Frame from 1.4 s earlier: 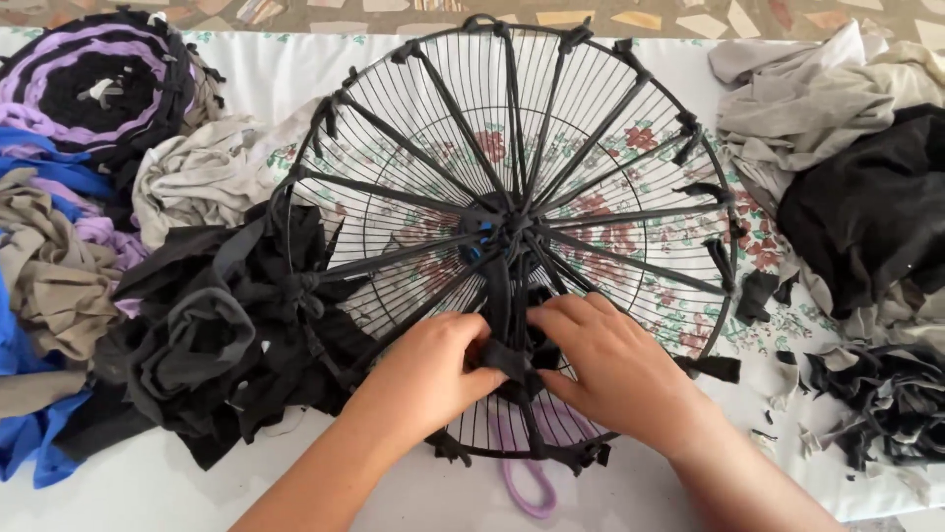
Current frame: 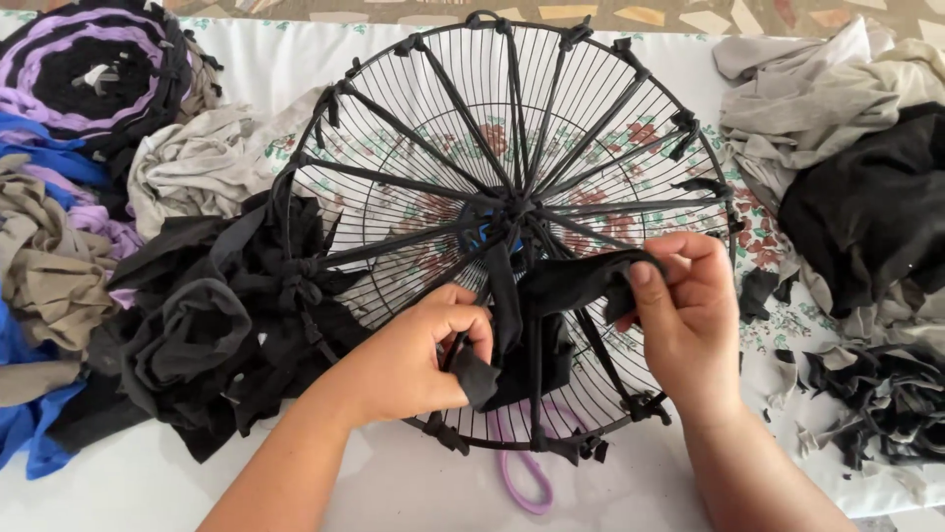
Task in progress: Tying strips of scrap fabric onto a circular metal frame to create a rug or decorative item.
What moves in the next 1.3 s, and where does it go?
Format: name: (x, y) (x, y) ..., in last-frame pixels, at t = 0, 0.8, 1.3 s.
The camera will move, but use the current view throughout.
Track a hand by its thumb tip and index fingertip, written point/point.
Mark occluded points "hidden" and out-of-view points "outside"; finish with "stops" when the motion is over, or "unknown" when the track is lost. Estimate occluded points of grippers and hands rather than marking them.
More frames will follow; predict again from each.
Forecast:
long black fabric strip: (543, 303) (512, 344) (651, 303)
left hand: (482, 388)/(479, 364) (489, 396)/(508, 365) (464, 321)/(490, 296)
right hand: (638, 269)/(648, 255) (545, 390)/(540, 298) (766, 239)/(761, 231)

